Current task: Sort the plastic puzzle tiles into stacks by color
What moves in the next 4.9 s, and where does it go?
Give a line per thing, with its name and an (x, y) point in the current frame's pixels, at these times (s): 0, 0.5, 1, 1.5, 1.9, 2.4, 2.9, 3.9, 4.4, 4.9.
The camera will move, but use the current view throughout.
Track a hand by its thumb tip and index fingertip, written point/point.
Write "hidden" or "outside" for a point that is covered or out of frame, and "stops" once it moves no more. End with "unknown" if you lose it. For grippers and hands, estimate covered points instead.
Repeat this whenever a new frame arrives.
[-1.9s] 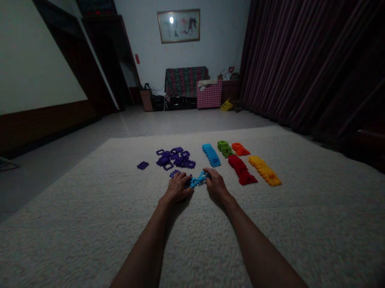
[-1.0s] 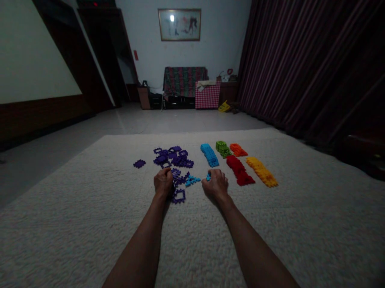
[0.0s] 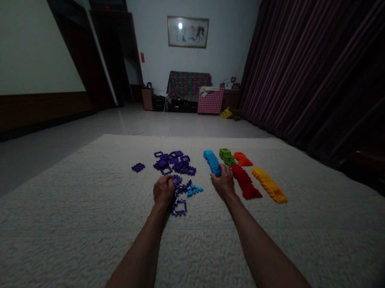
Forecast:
light blue triangular tile: (194, 190) (194, 190) (194, 189) (194, 189) (198, 187) (220, 176) stops
left hand: (169, 180)/(174, 177) (169, 180)/(174, 177) (170, 180)/(174, 177) (170, 180)/(174, 176) (169, 180)/(174, 177) (169, 180)/(174, 177) (169, 180)/(174, 177) (171, 179)/(175, 175) (165, 165)/(168, 161) (151, 152)/(153, 155)
right hand: (213, 174)/(217, 164) (213, 174)/(217, 164) (192, 193)/(193, 182) (190, 194)/(192, 183) (194, 189)/(196, 180) (214, 178)/(221, 170) (214, 178)/(220, 169) (193, 190)/(189, 183) (195, 184)/(190, 183) (195, 183)/(191, 182)

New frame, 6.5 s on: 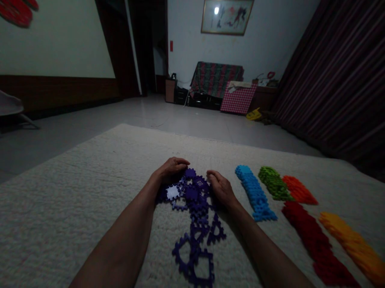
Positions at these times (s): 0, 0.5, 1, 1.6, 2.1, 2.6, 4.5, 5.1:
pile of purple tiles: (189, 194) (190, 206) (189, 211) (197, 231) stops
solid purple square tile: (173, 192) (168, 196) (168, 198) (168, 198) (168, 198) (168, 198) hidden hidden
solid purple square tile: (190, 174) (191, 177) (191, 177) (192, 177) (197, 170) (206, 167) (224, 172) (224, 172)
left hand: (187, 167)/(190, 166) (184, 167)/(188, 164) (181, 165)/(183, 162) (184, 169)/(189, 167) (185, 175)/(190, 171) unknown
right hand: (211, 175)/(205, 173) (205, 176)/(199, 172) (199, 181)/(195, 174) (190, 182)/(193, 174) (195, 175)/(198, 169) (203, 173)/(207, 165) (211, 179)/(206, 179) (208, 200)/(201, 194)

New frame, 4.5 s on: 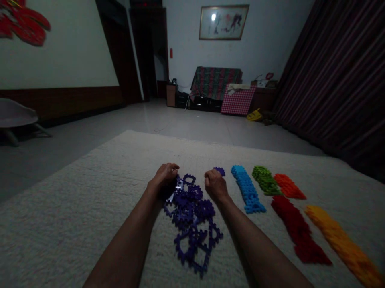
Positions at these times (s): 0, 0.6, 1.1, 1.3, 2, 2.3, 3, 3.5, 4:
solid purple square tile: hidden hidden hidden hidden (178, 181) (187, 175) (210, 184) (225, 182) (219, 186)
right hand: (208, 177)/(204, 178) (205, 195)/(199, 191) (205, 194)/(199, 192) (206, 193)/(200, 191) (207, 190)/(201, 191) (206, 190)/(202, 186) (204, 189)/(209, 176) (219, 179)/(224, 174) (216, 188)/(224, 178)

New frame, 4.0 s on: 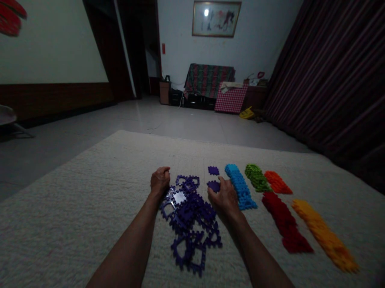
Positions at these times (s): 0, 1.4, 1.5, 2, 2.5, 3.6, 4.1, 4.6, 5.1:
solid purple square tile: (214, 186) (212, 168) stops
purple lattice square tile: hidden hidden hidden hidden hidden (187, 180) (187, 187) (189, 186) (201, 181)
right hand: (211, 188)/(218, 177) (210, 171)/(214, 167) (210, 171)/(214, 167) (209, 170)/(214, 166) (194, 183)/(193, 178) (191, 185)/(190, 174) (190, 185)/(190, 179) (189, 187)/(190, 180) (200, 185)/(203, 173)

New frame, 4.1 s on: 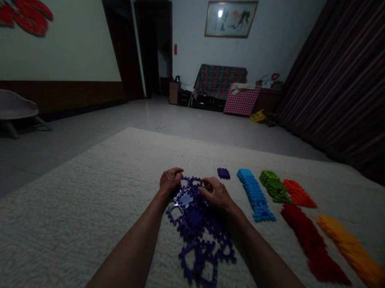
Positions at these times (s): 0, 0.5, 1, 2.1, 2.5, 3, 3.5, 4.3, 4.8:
purple lattice square tile: (197, 190) (199, 190) (212, 185) (213, 184) (223, 171) stops
purple square frame tile: hidden hidden (196, 183) (196, 183) (196, 183) (196, 183) (196, 183) (198, 180) (206, 179)
right hand: (200, 188)/(200, 182) (199, 191)/(200, 183) (210, 189)/(213, 176) (210, 186)/(215, 177) (217, 173)/(223, 167) (220, 171)/(224, 167) (219, 170)/(222, 166) (202, 188)/(195, 176) (211, 181)/(204, 169)

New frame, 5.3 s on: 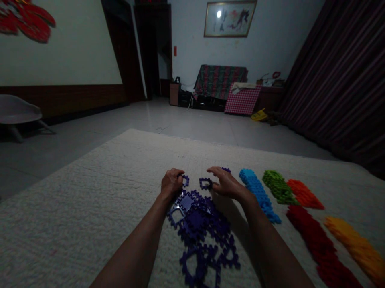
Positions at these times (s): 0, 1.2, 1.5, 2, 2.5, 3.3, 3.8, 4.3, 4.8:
purple square frame tile: (206, 183) (205, 181) (225, 168) (225, 171) (226, 171) (226, 171) (226, 171) hidden hidden
purple arch-cutout square tile: (185, 181) (185, 180) (186, 181) (185, 181) (189, 184) (191, 186) (202, 173) (226, 168) (226, 169)
right hand: (214, 184)/(203, 171) (203, 183)/(205, 176) (220, 171)/(225, 163) (222, 170)/(226, 165) (198, 182)/(194, 175) (189, 191)/(191, 181) (199, 176)/(202, 167) (223, 169)/(227, 166) (221, 166)/(222, 161)

